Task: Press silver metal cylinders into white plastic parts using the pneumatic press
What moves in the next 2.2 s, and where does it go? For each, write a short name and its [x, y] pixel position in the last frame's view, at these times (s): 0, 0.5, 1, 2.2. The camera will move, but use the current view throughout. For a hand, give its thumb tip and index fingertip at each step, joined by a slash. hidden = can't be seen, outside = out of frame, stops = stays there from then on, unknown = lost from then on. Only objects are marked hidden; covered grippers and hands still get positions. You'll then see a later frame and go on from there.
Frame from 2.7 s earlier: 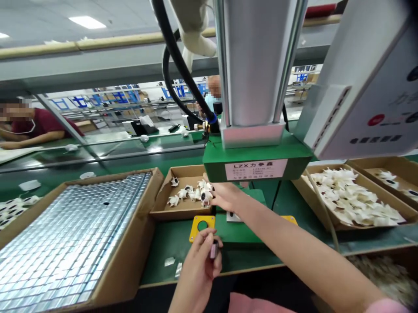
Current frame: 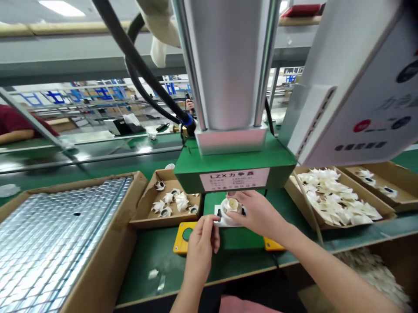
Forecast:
left hand: [210, 218]/[218, 220] [211, 218]/[219, 221] [212, 217]/[219, 221] [190, 244]/[189, 236]
right hand: [230, 212]/[227, 198] [231, 210]/[227, 201] [229, 212]/[227, 209] [276, 240]/[275, 233]

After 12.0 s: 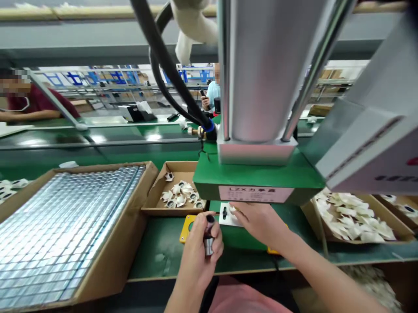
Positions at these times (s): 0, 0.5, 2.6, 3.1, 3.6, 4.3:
white plastic impeller: hidden hidden [342, 197] hidden hidden [237, 217]
left hand: [205, 215]/[214, 215] [199, 231]/[201, 227] unknown
right hand: [236, 211]/[230, 205] [280, 240]/[276, 224] [334, 204]/[340, 204] [307, 200]/[302, 199] [242, 208]/[237, 209] [290, 241]/[283, 230]

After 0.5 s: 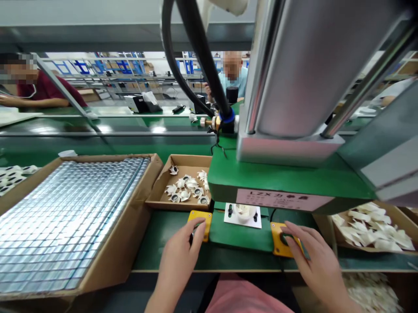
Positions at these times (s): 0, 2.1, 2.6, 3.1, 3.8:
white plastic impeller: hidden [353, 200] hidden hidden [242, 215]
right hand: [288, 241]/[284, 225] [346, 207]/[352, 208] [320, 202]/[314, 201] [249, 207]/[244, 208] [298, 244]/[291, 232]

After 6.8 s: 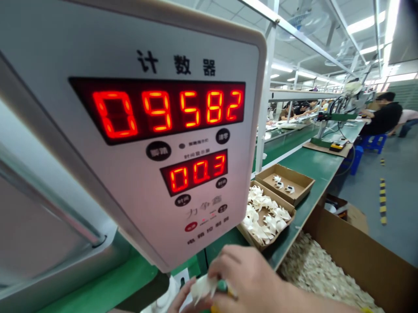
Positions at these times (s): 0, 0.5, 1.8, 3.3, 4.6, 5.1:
white plastic impeller: [203, 288] outside [176, 308] hidden hidden hidden
white plastic impeller: hidden hidden hidden hidden [252, 213] [221, 249]
right hand: [211, 293]/[213, 275] outside outside/[224, 302] outside [249, 216]/[243, 210] [150, 312]/[153, 301]

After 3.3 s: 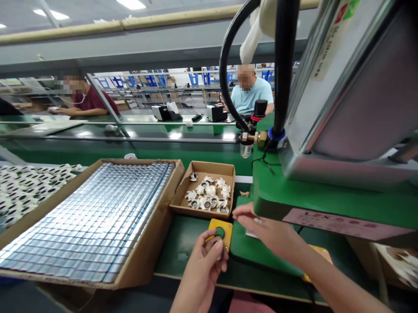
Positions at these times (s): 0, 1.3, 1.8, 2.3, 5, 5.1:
white plastic impeller: hidden [406, 227] [336, 226] [275, 226] hidden hidden
white plastic impeller: hidden hidden hidden hidden [330, 225] [294, 228]
right hand: [247, 225]/[240, 221] [398, 226]/[385, 213] [258, 217]/[257, 212] [295, 249]/[293, 226] [339, 233]/[330, 226] [305, 232]/[297, 227]

